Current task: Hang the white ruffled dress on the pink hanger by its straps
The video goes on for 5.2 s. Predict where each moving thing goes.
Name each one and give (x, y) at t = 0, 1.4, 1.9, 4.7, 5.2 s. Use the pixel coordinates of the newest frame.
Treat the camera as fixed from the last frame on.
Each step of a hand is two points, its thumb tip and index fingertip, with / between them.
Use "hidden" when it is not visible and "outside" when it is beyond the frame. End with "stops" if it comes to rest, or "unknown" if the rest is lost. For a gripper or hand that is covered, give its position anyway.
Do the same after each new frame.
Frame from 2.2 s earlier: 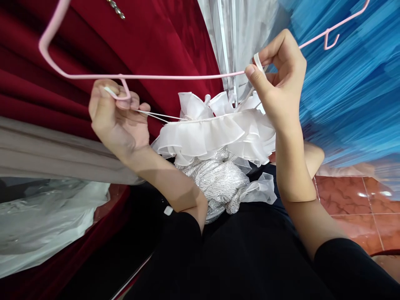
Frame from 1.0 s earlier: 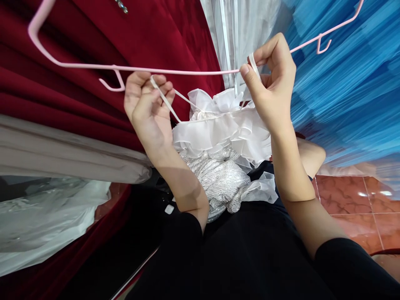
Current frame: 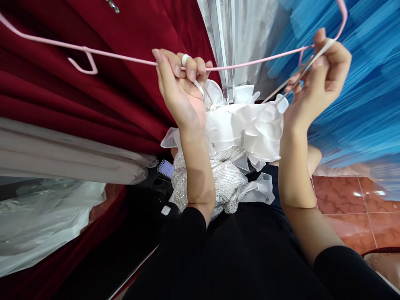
pink hanger: (216, 68) (219, 76) (218, 71) (215, 76) (222, 75)
white ruffled dress: (225, 150) (225, 154) (226, 155) (216, 148) (218, 148)
left hand: (152, 48)/(177, 75) (132, 59)/(177, 78) (159, 50)/(179, 68) unknown
right hand: (322, 61)/(324, 50) (314, 72)/(334, 56) (235, 80)/(228, 85) (238, 70)/(237, 79) (239, 66)/(235, 78)

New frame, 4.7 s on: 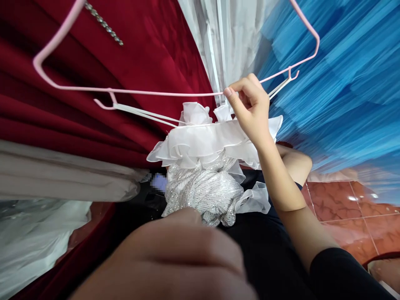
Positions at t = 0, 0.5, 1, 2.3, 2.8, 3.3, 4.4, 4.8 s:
pink hanger: (206, 94) (212, 94) (216, 95) (205, 93) (207, 92) (206, 93) (209, 93) (207, 96)
white ruffled dress: (209, 160) (211, 159) (223, 161) (213, 162) (214, 162) (204, 160) (211, 165) (213, 164)

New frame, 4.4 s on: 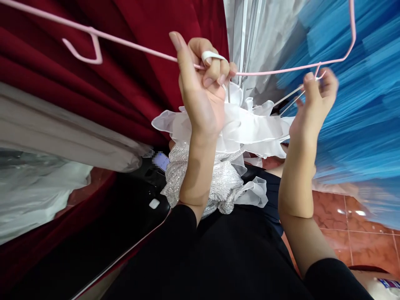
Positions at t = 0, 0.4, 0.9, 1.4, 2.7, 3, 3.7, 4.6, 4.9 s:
pink hanger: (239, 74) (234, 78) (225, 78) (233, 80) (254, 75) (252, 75) (249, 75) (247, 77) (236, 76)
left hand: (168, 37)/(204, 66) (158, 42)/(192, 65) (114, 4)/(185, 62) (165, 38)/(194, 66) (137, 56)/(118, 45) (153, 56)/(134, 52) (173, 75)/(173, 67) (189, 36)/(204, 63) (181, 34)/(198, 61)

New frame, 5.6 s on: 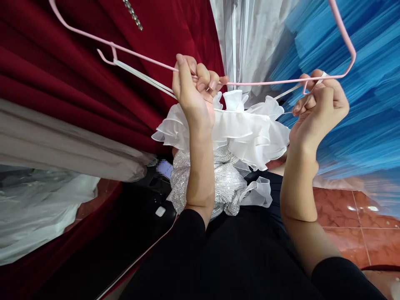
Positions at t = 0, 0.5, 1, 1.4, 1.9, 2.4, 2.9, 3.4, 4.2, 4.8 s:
white ruffled dress: (223, 155) (223, 155) (224, 155) (226, 159) (228, 156) (228, 158) (222, 155) (224, 160) (231, 159) (231, 160)
left hand: (178, 52)/(194, 72) (179, 53)/(194, 73) (180, 53)/(195, 74) (187, 58)/(201, 75) (156, 98)/(161, 89) (161, 98)/(162, 94) (87, 73)/(100, 76) (168, 83)/(162, 78) (163, 53)/(191, 87) (131, 57)/(184, 87)
right hand: (318, 86)/(314, 82) (314, 87)/(309, 89) (306, 93)/(306, 87) (236, 91)/(232, 80) (244, 76)/(244, 86) (248, 80)/(247, 87) (248, 77)/(250, 88) (241, 78)/(243, 87) unknown

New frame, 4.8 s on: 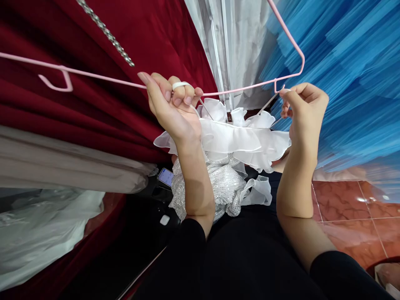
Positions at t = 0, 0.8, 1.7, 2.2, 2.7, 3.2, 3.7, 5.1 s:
pink hanger: (206, 94) (219, 91) (223, 90) (221, 91) (221, 91) (219, 95) (212, 95) (218, 100)
left hand: (115, 80)/(169, 99) (155, 74)/(179, 99) (137, 109)/(112, 109) (129, 96)/(117, 92) (174, 111)/(174, 106) (167, 87)/(186, 93) (143, 87)/(169, 84) (173, 90)/(187, 93)
right hand: (282, 90)/(286, 99) (264, 83)/(250, 77) (287, 70)/(265, 79) (280, 72)/(264, 80) (277, 74)/(261, 80) (274, 77)/(261, 78) (326, 80)/(337, 65) (265, 86)/(244, 96)

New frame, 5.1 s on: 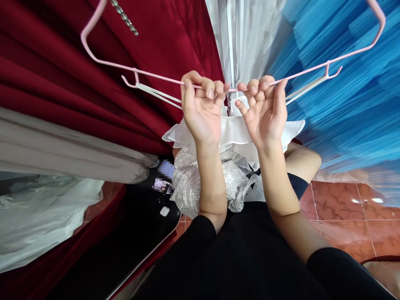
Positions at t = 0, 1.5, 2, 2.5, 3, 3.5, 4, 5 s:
pink hanger: (233, 90) (235, 80) (241, 78) (239, 76) (222, 75) (222, 81) (220, 83) (226, 80)
white ruffled dress: (228, 160) (220, 153) (222, 143) (226, 147) (217, 149) (221, 150) (222, 153) (227, 158)
right hand: (289, 76)/(262, 88) (295, 54)/(276, 76) (306, 50)/(280, 73) (298, 55)/(276, 73) (304, 91)/(290, 92) (313, 84)/(304, 100) (344, 66)/(333, 54) (278, 67)/(255, 63)

